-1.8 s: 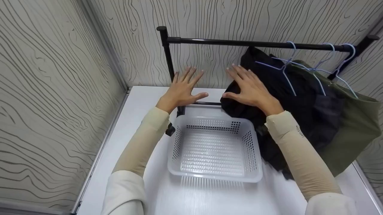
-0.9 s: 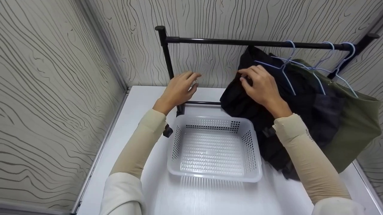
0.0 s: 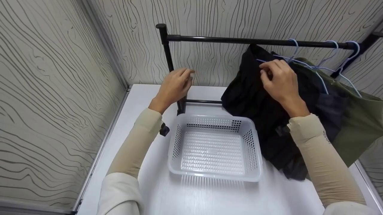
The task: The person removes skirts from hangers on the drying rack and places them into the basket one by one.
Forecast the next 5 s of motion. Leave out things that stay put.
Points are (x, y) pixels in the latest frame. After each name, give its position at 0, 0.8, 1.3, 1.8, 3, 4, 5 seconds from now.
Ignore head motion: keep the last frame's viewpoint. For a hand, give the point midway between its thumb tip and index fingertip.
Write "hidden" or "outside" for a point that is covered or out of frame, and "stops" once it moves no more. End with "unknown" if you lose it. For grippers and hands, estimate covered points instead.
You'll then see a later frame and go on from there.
black pleated skirt: (268, 105) (268, 105) (268, 105) (268, 105) (273, 102) (267, 96) (266, 92)
left hand: (198, 81) (188, 75) (177, 68) (173, 65) (177, 65) stops
right hand: (267, 74) (289, 73) (290, 70) (287, 72) (289, 73) (287, 67) (292, 58)

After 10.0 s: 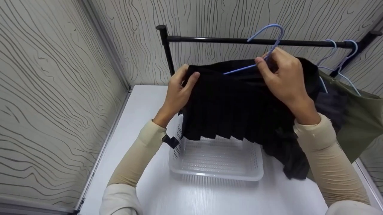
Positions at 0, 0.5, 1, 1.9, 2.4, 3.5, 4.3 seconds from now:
black pleated skirt: (245, 105) (243, 106) (242, 107) (241, 108) (241, 108) (239, 109) (234, 112)
blue wire hanger: (263, 62) (261, 64) (260, 66) (261, 69) (262, 70) (268, 71) (271, 67)
left hand: (202, 82) (200, 83) (198, 83) (195, 85) (193, 86) (190, 84) (184, 85)
right hand: (265, 66) (263, 69) (262, 70) (263, 72) (262, 74) (268, 74) (279, 72)

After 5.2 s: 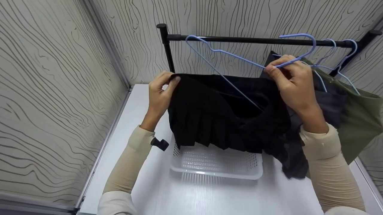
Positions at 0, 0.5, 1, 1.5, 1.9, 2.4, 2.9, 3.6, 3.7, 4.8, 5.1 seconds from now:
black pleated skirt: (227, 113) (220, 116) (216, 115) (208, 113) (206, 122) (208, 127) (213, 130) (215, 134) (215, 135) (217, 143) (218, 144)
blue wire hanger: (263, 69) (254, 71) (248, 73) (243, 74) (242, 74) (244, 75) (246, 76) (249, 75) (249, 74) (259, 69) (261, 69)
left hand: (184, 85) (181, 83) (178, 79) (175, 76) (192, 83) (203, 90) (213, 95) (222, 105) (223, 107) (236, 121) (241, 123)
right hand: (271, 74) (260, 77) (253, 79) (248, 81) (247, 81) (250, 82) (251, 83) (255, 81) (255, 80) (264, 73) (266, 73)

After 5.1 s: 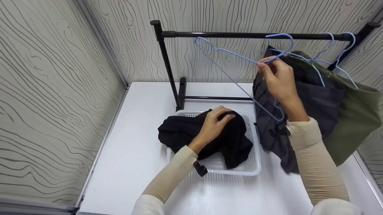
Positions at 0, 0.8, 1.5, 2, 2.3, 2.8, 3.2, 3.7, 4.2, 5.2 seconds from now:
left hand: (239, 119) (240, 116) (228, 117) (221, 119) (217, 120) (212, 123) (209, 129) (209, 134) (208, 135) (209, 130)

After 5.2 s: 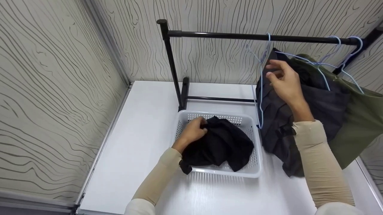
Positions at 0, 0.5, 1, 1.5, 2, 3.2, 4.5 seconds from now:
dark gray pleated skirt: (288, 110) (288, 110) (288, 110) (288, 110) (288, 110) (292, 108) (316, 112)
blue wire hanger: (317, 65) (317, 65) (317, 65) (317, 65) (318, 63) (315, 64) (338, 66)
left hand: (211, 131) (223, 127) (242, 121) (258, 115) (273, 117) (270, 113) (260, 102)
right hand: (273, 72) (288, 73) (299, 77) (315, 77) (322, 73) (320, 68) (346, 67)

